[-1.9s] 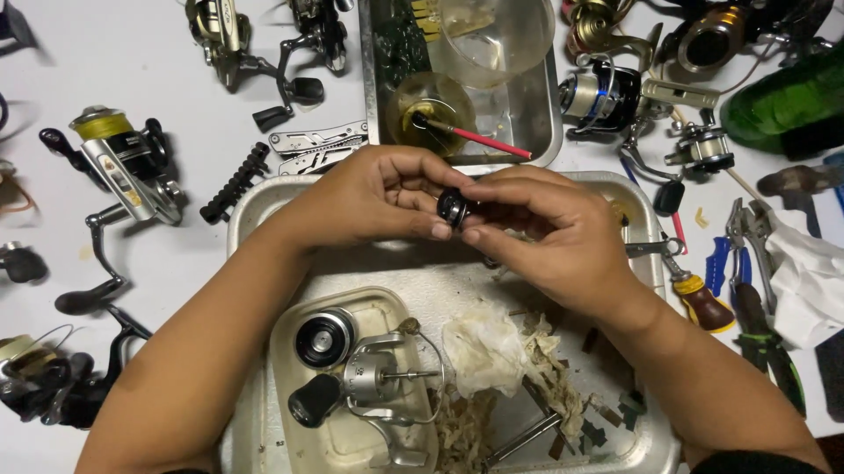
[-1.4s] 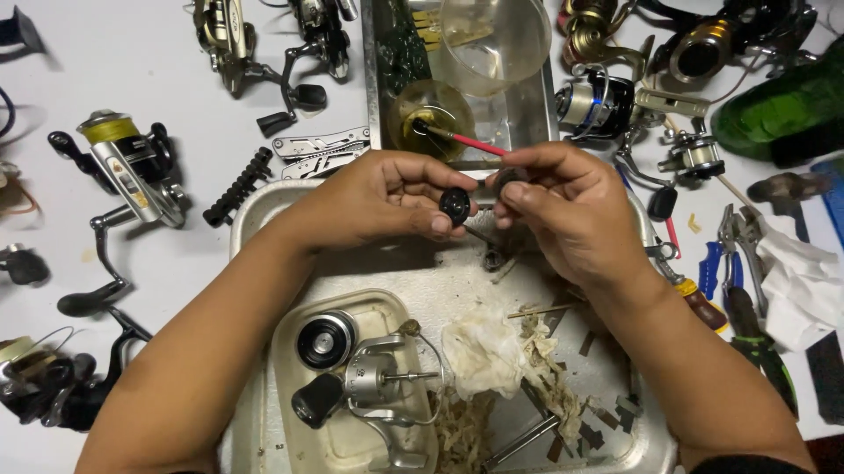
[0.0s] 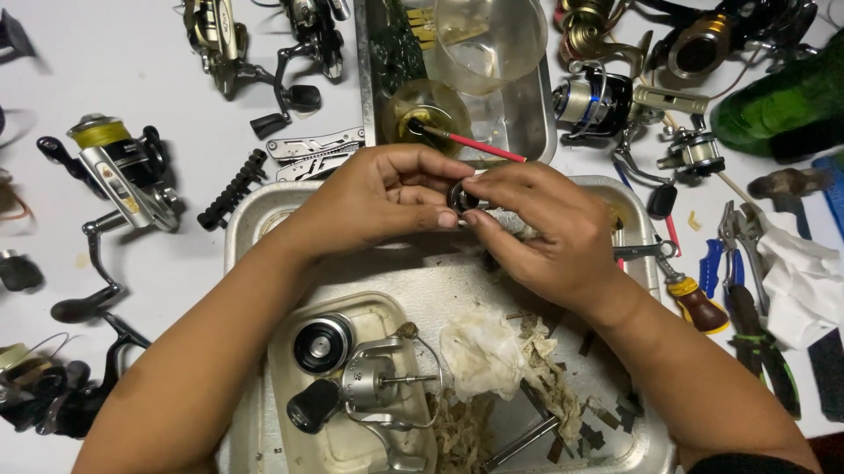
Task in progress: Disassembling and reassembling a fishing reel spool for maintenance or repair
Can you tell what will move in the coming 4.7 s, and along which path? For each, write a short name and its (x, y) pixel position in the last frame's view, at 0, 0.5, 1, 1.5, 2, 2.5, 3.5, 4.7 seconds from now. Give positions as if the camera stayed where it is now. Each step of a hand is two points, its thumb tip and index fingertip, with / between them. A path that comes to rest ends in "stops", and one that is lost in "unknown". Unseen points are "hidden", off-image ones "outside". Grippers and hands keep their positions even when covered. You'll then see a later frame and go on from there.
black round drag knob cap: (456, 199) (461, 196) (457, 199) (458, 200) (460, 199) (460, 194) (461, 204) (465, 220)
round drag knob base with metal centre: (467, 199) (461, 194) (458, 198) (460, 198) (461, 197) (462, 191) (480, 192) (469, 217)
left hand: (452, 228)/(470, 176) (447, 211)/(478, 168) (442, 205)/(465, 177) (448, 212)/(464, 181) (449, 215)/(464, 182) (447, 209)/(463, 170) (447, 216)/(475, 178) (452, 218)/(470, 203)
right hand: (466, 210)/(469, 186) (482, 198)/(476, 172) (473, 204)/(470, 181) (475, 198)/(468, 182) (477, 202)/(470, 183) (479, 198)/(472, 172) (485, 200)/(485, 176) (473, 230)/(467, 205)

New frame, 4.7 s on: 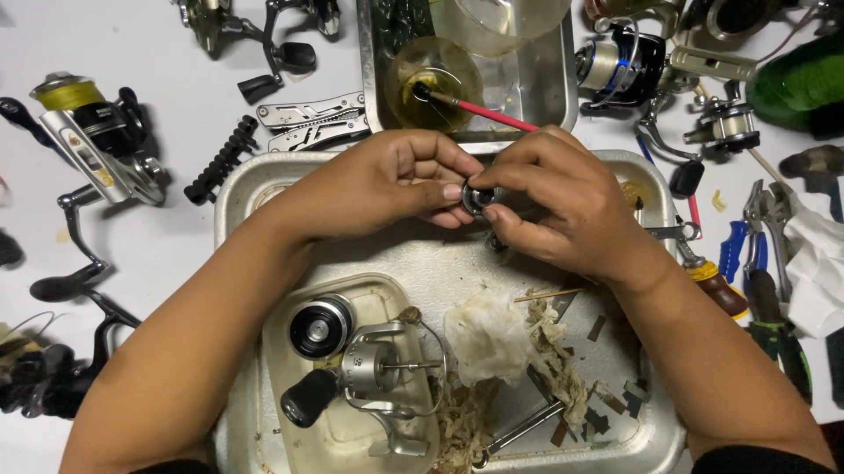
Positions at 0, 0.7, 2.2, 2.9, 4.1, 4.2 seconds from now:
black round drag knob cap: (475, 198) (470, 175) (469, 188) stops
round drag knob base with metal centre: (480, 195) (472, 174) (470, 188) stops
left hand: (461, 195)/(480, 178) (458, 172)/(471, 155) (452, 195)/(467, 157) (453, 194)/(475, 175) (456, 196)/(486, 174) (453, 194)/(485, 175)
right hand: (484, 209)/(478, 181) (484, 189)/(484, 154) (490, 195)/(491, 165) (486, 190)/(483, 172) stops

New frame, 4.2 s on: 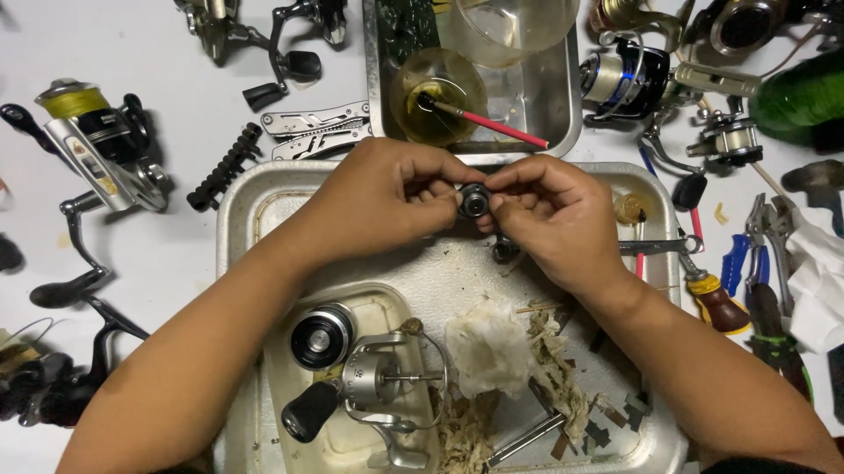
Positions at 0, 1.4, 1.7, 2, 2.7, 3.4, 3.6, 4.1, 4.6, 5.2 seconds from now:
round drag knob base with metal centre: (473, 201) (481, 199) (502, 181) (491, 181) (481, 189) (476, 186) (476, 185) (475, 188) stops
left hand: (456, 206)/(488, 188) (460, 211)/(483, 172) (457, 204)/(484, 165) (460, 202)/(481, 172) (463, 183)/(480, 178) (448, 211)/(478, 156) (451, 209)/(482, 154) (451, 198)/(483, 151) (452, 201)/(485, 150) (448, 200)/(471, 166)
right hand: (490, 200)/(491, 184) (479, 212)/(488, 185) (500, 195)/(513, 168) (489, 192)/(504, 167) (478, 195)/(493, 174) (472, 190)/(484, 171) (471, 189)/(486, 170) (469, 198)/(484, 174) (491, 192)/(483, 170) (489, 193)/(483, 166)

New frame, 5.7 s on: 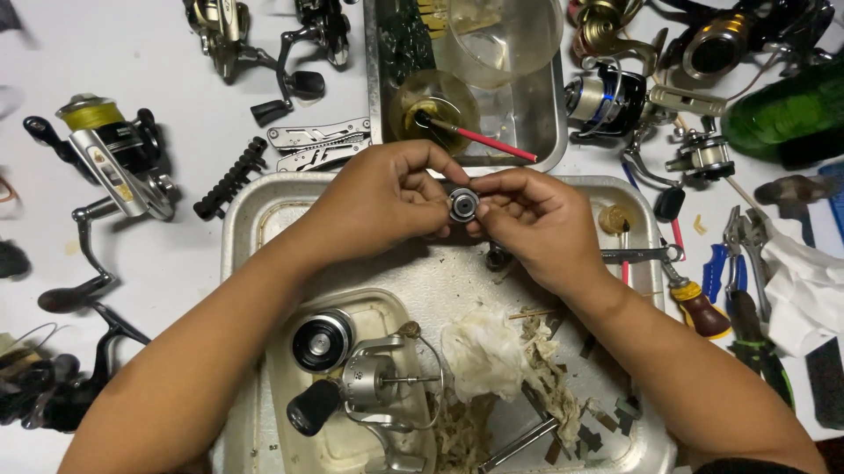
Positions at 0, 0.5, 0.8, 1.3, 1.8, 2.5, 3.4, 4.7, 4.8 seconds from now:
left hand: (445, 215)/(465, 182) (447, 213)/(470, 181) (444, 216)/(466, 184) (441, 220)/(468, 189) (445, 227)/(466, 197) (438, 231)/(461, 210) (439, 215)/(465, 184) stops
right hand: (478, 211)/(476, 181) (482, 206)/(477, 181) (480, 211)/(475, 190) (465, 212)/(458, 197) (460, 220)/(457, 200) (452, 228)/(447, 220) (489, 205)/(482, 178) (484, 218)/(488, 180) (484, 220)/(484, 178)

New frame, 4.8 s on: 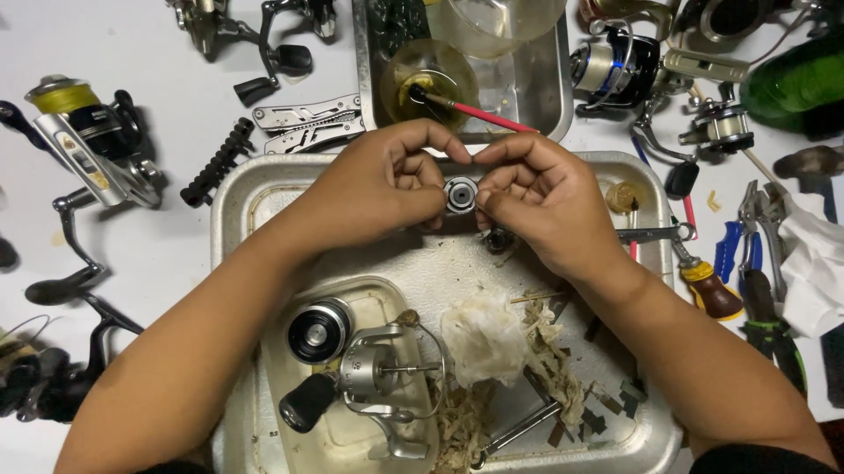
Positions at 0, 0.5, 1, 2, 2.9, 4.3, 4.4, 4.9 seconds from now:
black round drag knob cap: (460, 195) (460, 198) (460, 201) (448, 250) (418, 206) (421, 261) stops
round drag knob base with metal centre: (462, 194) (462, 198) (461, 202) (448, 255) (418, 207) (422, 259) stops
left hand: (438, 204)/(468, 163) (438, 211)/(463, 166) (439, 211)/(463, 164) (435, 268)/(470, 192) (394, 214)/(445, 134) (404, 263)/(455, 194) (404, 264)/(456, 191) (407, 266)/(463, 186)
right hand: (484, 200)/(484, 156) (479, 203)/(475, 164) (476, 208)/(471, 165) (460, 272)/(451, 238) (489, 186)/(482, 178) (429, 247)/(421, 243) stops

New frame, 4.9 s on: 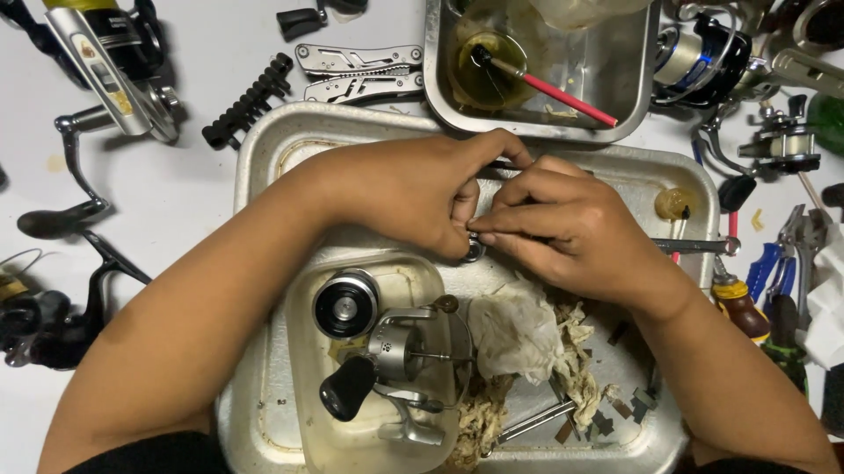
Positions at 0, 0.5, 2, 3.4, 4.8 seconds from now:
long screwdriver with clear and red handle: hidden (594, 246) outside (638, 233) (624, 250)
left hand: (458, 251)/(527, 171) (446, 247)/(520, 176) (451, 241)/(506, 192) (459, 236)/(498, 237) (461, 237)/(496, 238)
right hand: (485, 238)/(471, 223) (603, 245)/(597, 240) outside (637, 248)/(673, 206) (600, 267)/(717, 202)

